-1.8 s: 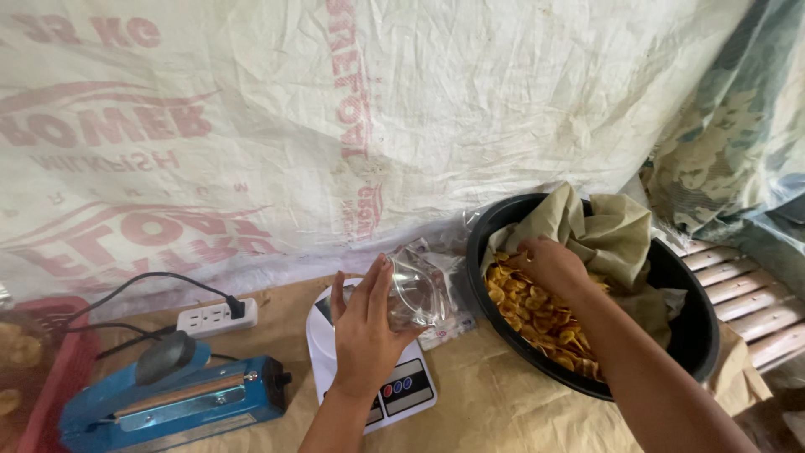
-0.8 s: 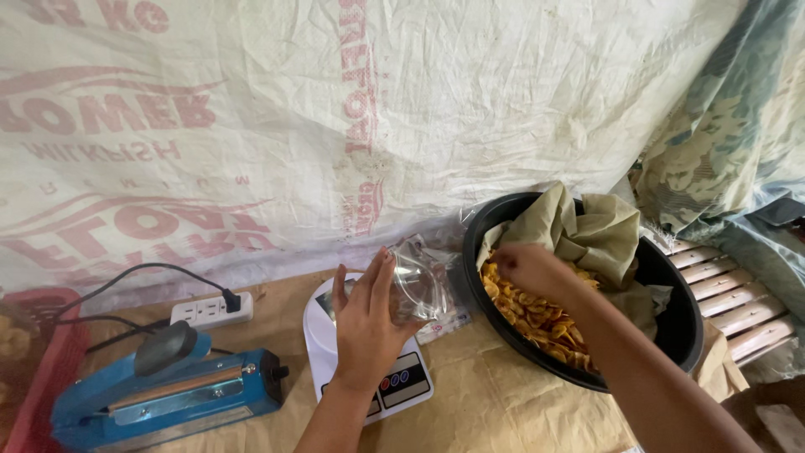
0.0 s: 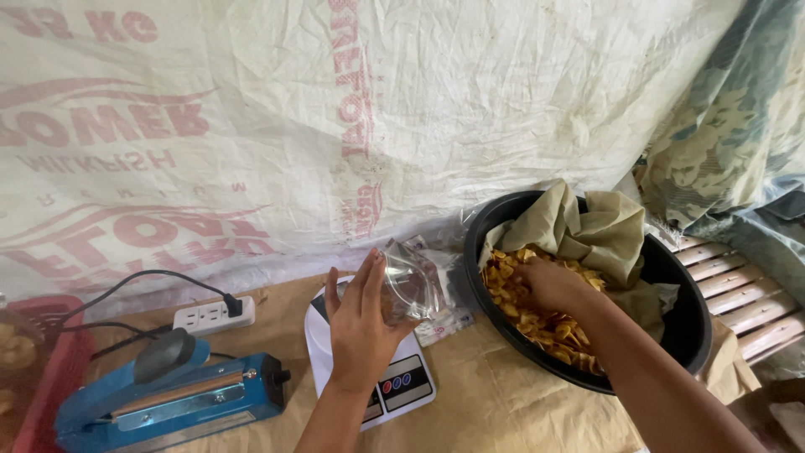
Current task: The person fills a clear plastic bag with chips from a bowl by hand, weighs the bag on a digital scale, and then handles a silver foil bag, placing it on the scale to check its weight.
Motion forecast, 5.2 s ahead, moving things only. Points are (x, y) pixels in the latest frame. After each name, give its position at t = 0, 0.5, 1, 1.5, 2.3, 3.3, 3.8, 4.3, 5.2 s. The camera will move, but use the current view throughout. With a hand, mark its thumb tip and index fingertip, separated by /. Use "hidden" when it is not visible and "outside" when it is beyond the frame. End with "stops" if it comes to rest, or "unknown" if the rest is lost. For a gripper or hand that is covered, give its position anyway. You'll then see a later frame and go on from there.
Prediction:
right hand: (522, 296)/(516, 279) (575, 295)/(592, 285) (578, 279)/(590, 274) (564, 264)/(569, 256) (586, 282)/(583, 275) (554, 272)/(543, 265) (559, 279)/(554, 268) (557, 275)/(557, 260) (471, 268)/(466, 249)

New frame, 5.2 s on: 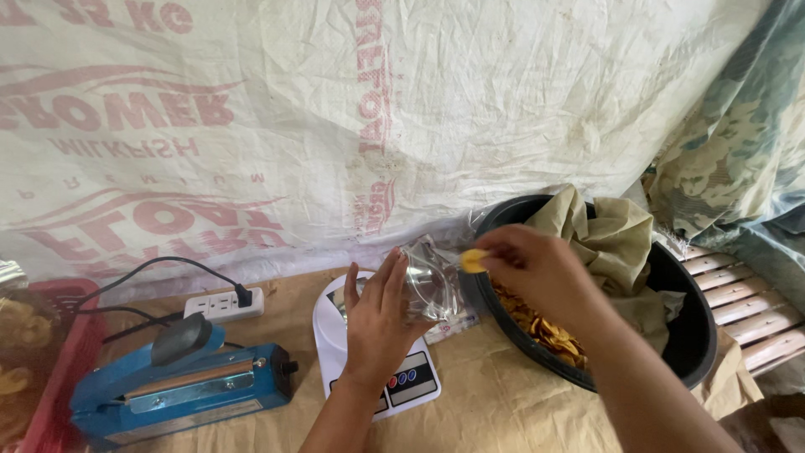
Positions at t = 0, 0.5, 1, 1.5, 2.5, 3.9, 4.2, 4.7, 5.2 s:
left hand: (434, 325)/(401, 259) (424, 315)/(384, 256) (428, 317)/(388, 257) (427, 315)/(385, 254) (431, 318)/(390, 259) (431, 327)/(394, 266) stops
right hand: (483, 266)/(479, 248) (561, 309)/(587, 308) (552, 319)/(562, 289) (582, 366)/(577, 327) (572, 360)/(551, 334) (529, 275)/(530, 267) (551, 308)/(568, 298) (578, 280)/(562, 279) (593, 282)/(573, 273)

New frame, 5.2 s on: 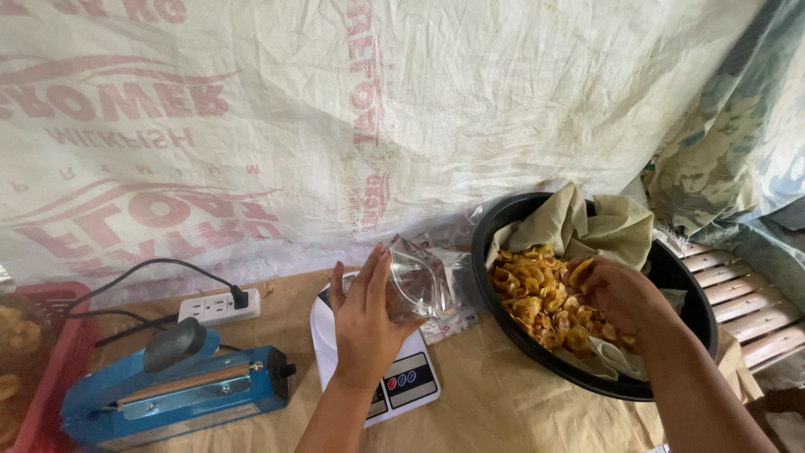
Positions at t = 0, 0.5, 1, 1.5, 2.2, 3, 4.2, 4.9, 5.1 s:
yellow banana chip: (581, 271) (578, 264) (566, 265) (562, 265) hidden hidden hidden hidden hidden
left hand: (427, 319)/(386, 256) (428, 317)/(387, 255) (428, 318)/(386, 257) (427, 319)/(387, 257) (428, 319)/(388, 258) (438, 328)/(401, 263) (434, 323)/(399, 263) (429, 317)/(386, 259) (431, 317)/(390, 259)
right hand: (589, 277)/(569, 268) (588, 263)/(573, 260) (585, 278)/(566, 255) (573, 276)/(568, 241) (573, 324)/(570, 308) (520, 265)/(516, 248) (490, 268)/(485, 256) (555, 304)/(548, 293) (570, 288)/(564, 280)

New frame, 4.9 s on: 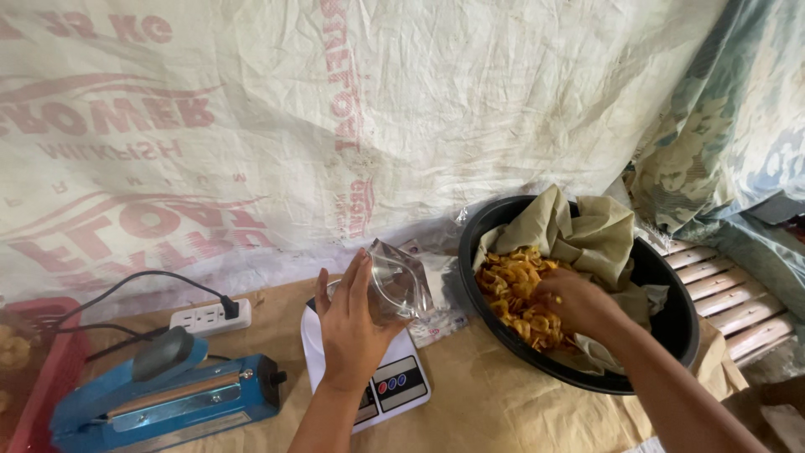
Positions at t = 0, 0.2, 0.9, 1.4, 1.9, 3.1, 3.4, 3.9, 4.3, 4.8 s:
right hand: (539, 303)/(532, 293) (552, 286)/(547, 279) (513, 277)/(514, 266) (484, 259)/(484, 257) (489, 289)/(489, 284) (513, 275)/(519, 254) (529, 265)/(530, 259) (456, 251)/(445, 240) (513, 265)/(510, 258) (520, 270)/(521, 265)

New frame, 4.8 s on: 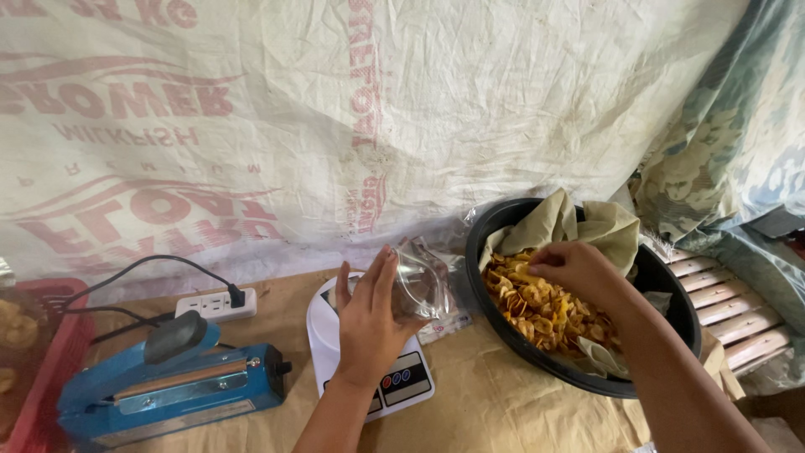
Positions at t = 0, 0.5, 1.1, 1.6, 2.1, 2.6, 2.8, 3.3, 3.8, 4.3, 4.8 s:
right hand: (530, 271)/(531, 267) (500, 250)/(496, 242) (504, 252)/(507, 247) (524, 276)/(534, 259) (541, 266)/(541, 261) (479, 250)/(475, 242) (527, 267)/(531, 264) (520, 262)/(525, 263) (506, 251)/(514, 246) (514, 251)/(519, 248) (470, 253)/(470, 246)

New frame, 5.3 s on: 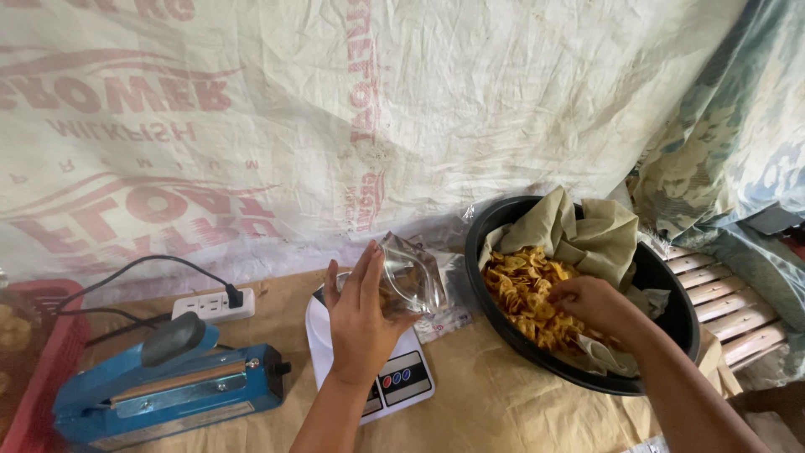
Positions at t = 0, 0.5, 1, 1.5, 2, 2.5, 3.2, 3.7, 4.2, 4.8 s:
clear and silver plastic pouch: (407, 277) (414, 279) (423, 285) (419, 282) (430, 284) (421, 282) (412, 281) (391, 276) (395, 276) (443, 291)
left hand: (418, 317)/(378, 254) (426, 318)/(384, 256) (430, 323)/(393, 260) (429, 316)/(389, 257) (436, 327)/(405, 261) (432, 321)/(394, 258) (426, 316)/(382, 256) (418, 302)/(361, 255) (417, 306)/(367, 257) (450, 329)/(414, 267)
right hand: (559, 306)/(552, 298) (545, 304)/(548, 295) (479, 264)/(479, 256) (533, 296)/(537, 289) (473, 271)/(473, 267) (516, 294)/(527, 289) (452, 246)/(448, 237) (544, 322)/(527, 297) (556, 302)/(550, 296) (517, 273)/(510, 269)

